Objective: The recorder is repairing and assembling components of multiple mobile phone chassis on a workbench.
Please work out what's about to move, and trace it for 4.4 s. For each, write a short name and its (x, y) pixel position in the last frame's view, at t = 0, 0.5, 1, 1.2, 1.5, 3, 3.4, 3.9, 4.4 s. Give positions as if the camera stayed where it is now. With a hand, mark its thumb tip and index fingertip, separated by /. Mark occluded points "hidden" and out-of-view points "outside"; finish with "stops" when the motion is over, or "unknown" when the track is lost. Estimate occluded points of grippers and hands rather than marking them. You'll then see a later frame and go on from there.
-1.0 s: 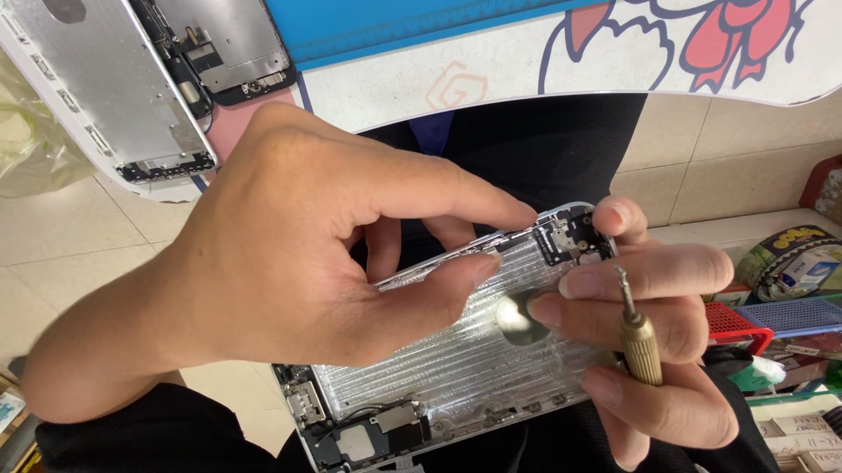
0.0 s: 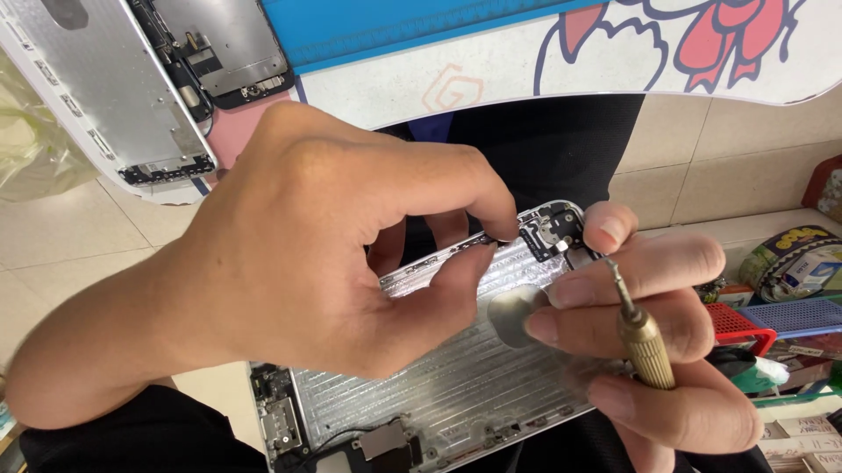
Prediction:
silver phone chassis with black components: (441, 361) (438, 347) (431, 354) (432, 353) (431, 334) (433, 103) (435, 95) stops
brass precision screwdriver: (643, 342) (701, 299) (699, 318) (707, 322) (705, 303) outside outside outside outside
tiny screw: (610, 263) (690, 208) (683, 240) (694, 250) (660, 235) hidden hidden hidden hidden
left hand: (473, 260)/(484, 240) (478, 241)/(503, 214) (470, 240)/(492, 225) (473, 240)/(490, 231) (466, 223)/(500, 184) (475, 28)/outside (477, 23)/outside (480, 21)/outside (478, 18)/outside
right hand: (658, 437)/(615, 378) (750, 451)/(674, 380) (730, 406)/(680, 371) (745, 427)/(691, 390) (735, 367)/(706, 341) (564, 28)/outside (557, 37)/outside (548, 23)/outside (559, 6)/outside

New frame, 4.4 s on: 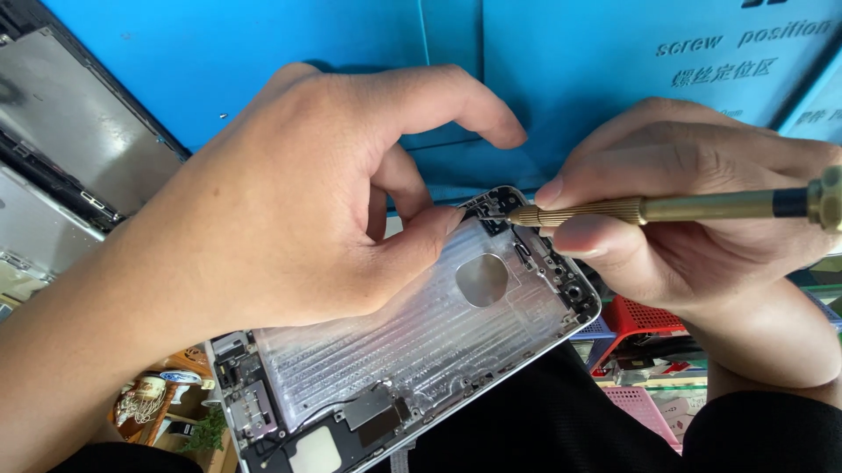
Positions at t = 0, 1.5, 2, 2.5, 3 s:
silver phone chassis with black components: (395, 336) (368, 319) (365, 319) (370, 322) (362, 320)
brass precision screwdriver: (664, 209) (547, 110) (656, 153) (815, 216) (737, 143)
tiny screw: hidden (532, 101) (518, 90) stops
left hand: (448, 225)/(500, 145) (430, 216)/(477, 147) (425, 218)/(471, 146) (427, 221)/(477, 149) (415, 216)/(465, 144)
right hand: (541, 221)/(573, 189) (605, 179)/(587, 120) (606, 187)/(571, 99) (694, 211)/(707, 172) (646, 117)/(620, 106)

